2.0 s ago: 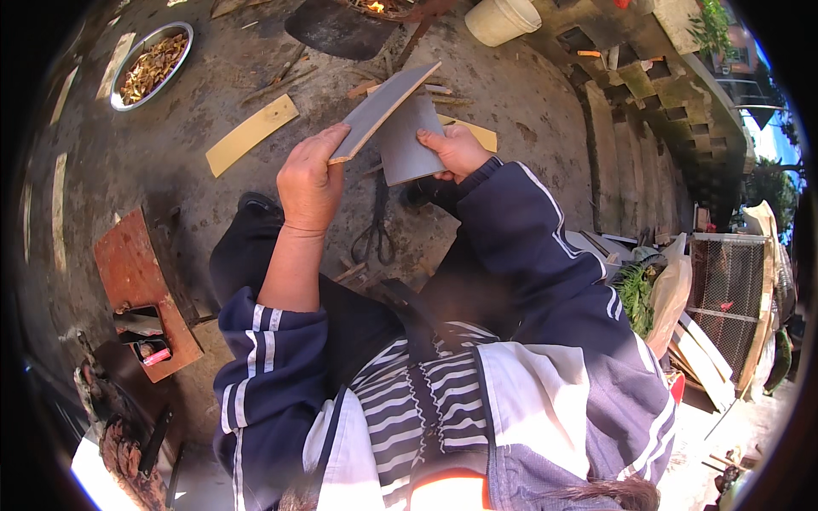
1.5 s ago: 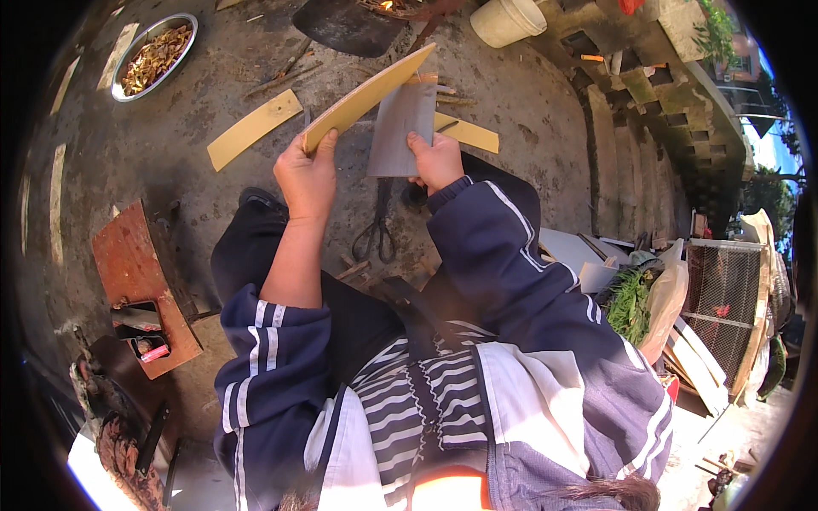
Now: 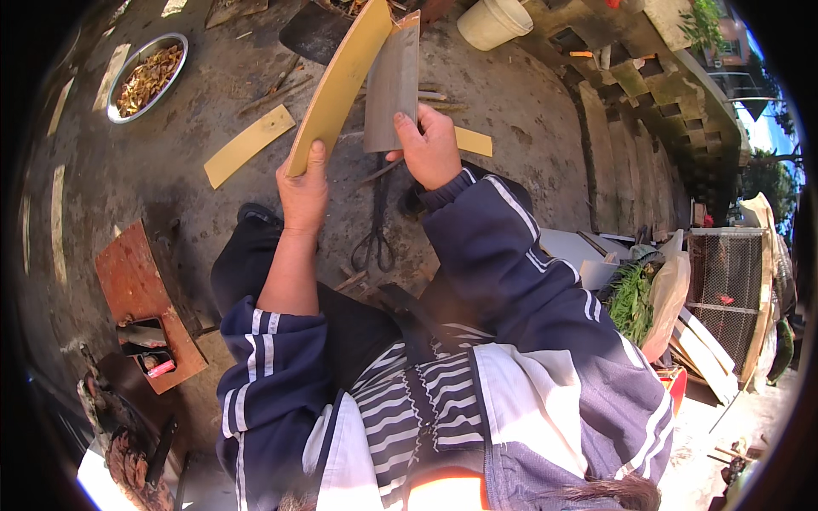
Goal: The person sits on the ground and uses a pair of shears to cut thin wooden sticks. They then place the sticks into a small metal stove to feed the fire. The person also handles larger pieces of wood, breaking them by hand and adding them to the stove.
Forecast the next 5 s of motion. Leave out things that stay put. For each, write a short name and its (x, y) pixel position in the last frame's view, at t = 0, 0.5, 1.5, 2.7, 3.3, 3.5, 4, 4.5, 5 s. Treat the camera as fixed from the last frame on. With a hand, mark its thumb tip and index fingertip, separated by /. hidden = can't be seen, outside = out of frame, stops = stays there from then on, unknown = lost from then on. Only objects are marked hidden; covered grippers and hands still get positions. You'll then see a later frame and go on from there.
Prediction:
yellow and grey plywood piece: (340, 82) (332, 75) (279, 105) (272, 103) (277, 105) (277, 105) (285, 108) (293, 96) (254, 115)
yellow and grey plywood piece with splintered end: (392, 84) (403, 70) (457, 96) (446, 102) (466, 82) (475, 80) (495, 91) (480, 34) (349, 27)
left hand: (319, 140)/(319, 137) (302, 143)/(297, 131) (206, 153)/(208, 139) (190, 150)/(204, 136) (196, 150)/(204, 136) (195, 151)/(204, 137) (212, 146)/(228, 140) (244, 144)/(254, 146) (222, 126)/(216, 115)
right hand: (397, 113)/(388, 118) (408, 118)/(403, 110) (508, 91)/(508, 87) (523, 84)/(514, 82) (540, 77)/(543, 68) (552, 77)/(553, 69) (581, 83)/(582, 73) (549, 41)/(571, 33) (422, 47)/(432, 11)

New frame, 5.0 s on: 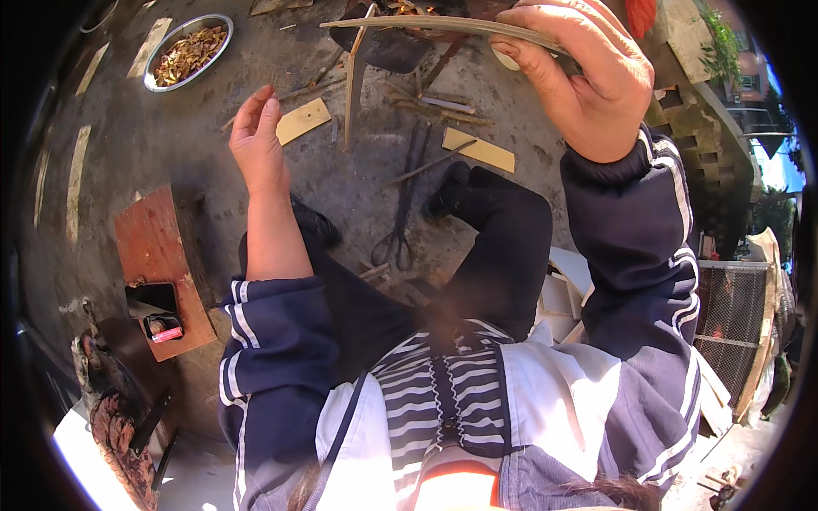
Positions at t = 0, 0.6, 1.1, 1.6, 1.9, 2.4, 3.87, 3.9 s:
yellow and grey plywood piece: (353, 77) (287, 83) (310, 134) (314, 135) (307, 144) (317, 165) (342, 108) (342, 108)
yellow and grey plywood piece with splintered end: (447, 26) (340, 73) (337, 70) (339, 69) (339, 77) (360, 75) (442, 48) (442, 48)
left hand: (277, 100)/(270, 89) (314, 82)/(304, 78) (302, 83)/(302, 83) (296, 89)/(300, 86) (296, 93)/(302, 90) (299, 95)/(302, 93) (330, 93)/(309, 78) (329, 93)/(311, 79)
right hand: (500, 52)/(513, 27) (382, 81)/(383, 60) (373, 59)/(383, 45) (376, 53)/(390, 39) (378, 59)/(390, 48) (405, 37)/(419, 35) (527, 25)/(526, 19) (525, 26)/(525, 19)

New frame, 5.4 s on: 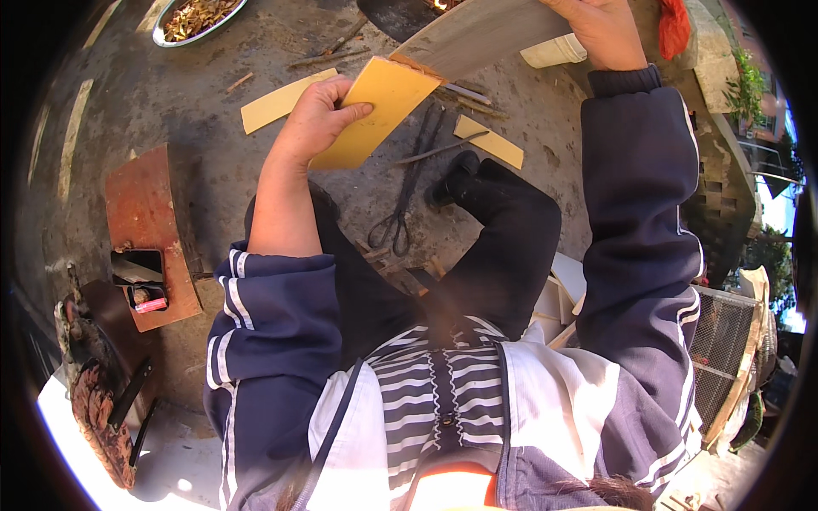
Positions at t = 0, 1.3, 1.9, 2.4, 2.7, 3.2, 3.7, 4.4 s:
yellow and grey plywood piece: (374, 112) (346, 114) (366, 133) (347, 117) (354, 118) (369, 146) (360, 127) (359, 112)
yellow and grey plywood piece with splintered end: (479, 36) (392, 76) (396, 70) (426, 76) (494, 75) (494, 79) (488, 64) (440, 110)
left hand: (367, 110)/(366, 104) (352, 88)/(353, 74) (348, 91)/(352, 73) (345, 95)/(349, 84) (354, 111)/(353, 108) (370, 140)/(371, 133) (363, 114)/(365, 110) (351, 95)/(357, 84)
right hand: outside (425, 186)/(398, 175) (459, 138)/(460, 87) (487, 113)/(482, 100) (564, 74)/(563, 59) (539, 41)/(532, 25) (550, 36)/(541, 19) (444, 132)/(429, 132)

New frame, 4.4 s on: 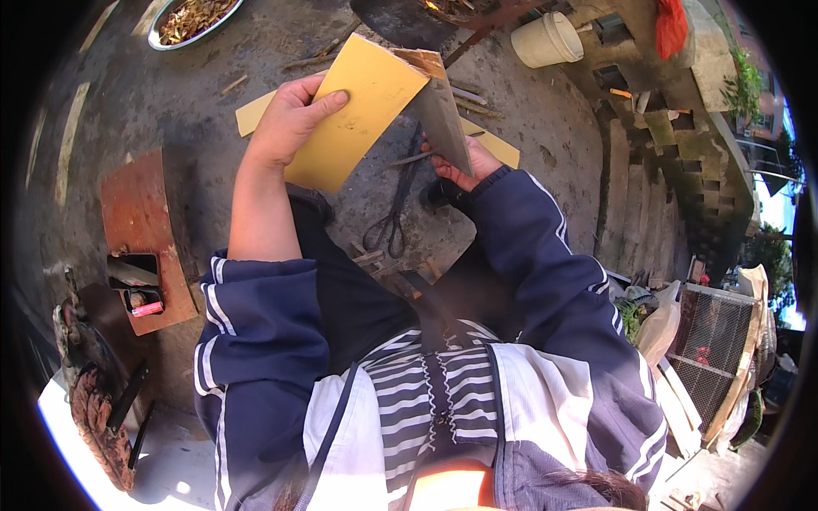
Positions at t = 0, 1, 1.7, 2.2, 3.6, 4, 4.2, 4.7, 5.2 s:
yellow and grey plywood piece: (355, 112) (371, 90) (373, 87) (378, 69) (365, 85) (361, 91) (348, 98) (344, 128) (347, 119)
yellow and grey plywood piece with splintered end: (440, 110) (427, 118) (447, 111) (418, 106) (397, 93) (401, 82) (390, 97) (367, 92) (363, 79)
left hand: (347, 95)/(354, 84) (354, 95)/(348, 82) (359, 95)/(350, 81) (365, 98)/(354, 91) (377, 97)/(367, 86) (372, 94)/(374, 84) (354, 83)/(361, 82) (315, 79)/(326, 79) (311, 74)/(322, 73)
right hand: (443, 133)/(429, 132) (427, 151)/(407, 140) (486, 150)/(424, 99) (416, 142)/(422, 88) (383, 150)/(412, 85) (374, 150)/(425, 77) (402, 139)/(422, 88) (426, 162)/(413, 154) (421, 168)/(405, 156)

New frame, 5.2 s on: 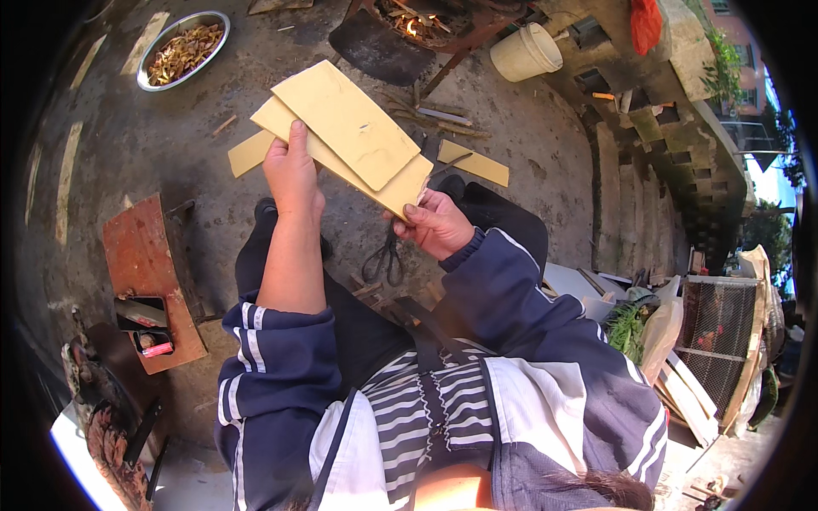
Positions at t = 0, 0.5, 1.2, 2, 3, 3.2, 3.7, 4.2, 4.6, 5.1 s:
yellow and grey plywood piece: (335, 164) (349, 137) (311, 141) (343, 141) (395, 93) (403, 65) (402, 27) outside outside hidden
yellow and grey plywood piece with splintered end: (346, 123) (361, 97) (347, 95) (375, 96) (430, 66) (437, 43) (431, 15) outside outside hidden
left hand: (296, 121)/(307, 118) (340, 124)/(348, 121) (302, 128)/(309, 121) (324, 134)/(332, 128) (331, 119)/(335, 115) (344, 119)/(347, 116) (374, 125)/(373, 120) (384, 124)/(383, 118) stops
right hand: (409, 205)/(393, 194) (412, 191)/(398, 180) (398, 139)/(389, 130) (403, 154)/(387, 143) (444, 110)/(437, 102) (449, 79)/(441, 74) (436, 35)/(438, 33) (434, 25)/(436, 24) (429, 83)/(427, 77) (403, 252)/(395, 246)

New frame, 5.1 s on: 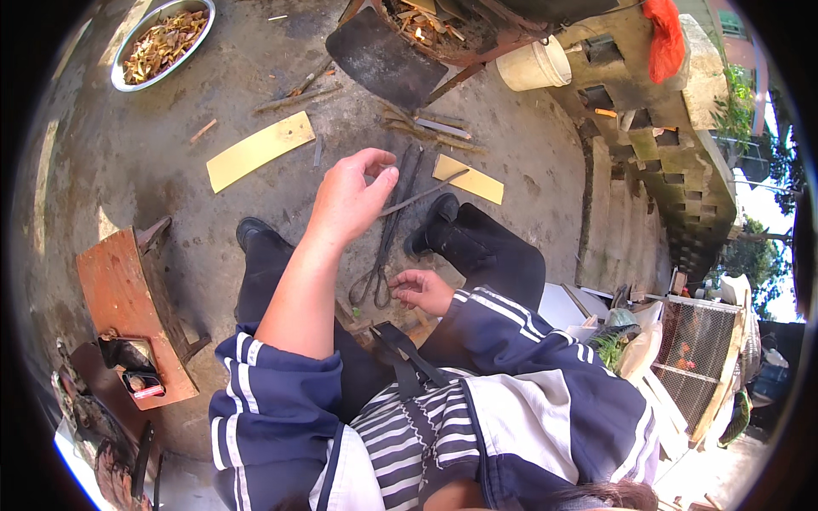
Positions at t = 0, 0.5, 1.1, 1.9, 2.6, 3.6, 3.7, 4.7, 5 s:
right hand: (397, 292)/(389, 283) (389, 316)/(384, 307) (383, 317)/(377, 309) (379, 316)/(373, 308) (380, 314)/(374, 307) (378, 314)/(372, 308) (378, 314)/(372, 308) (374, 309)/(368, 303) (376, 307)/(369, 299)

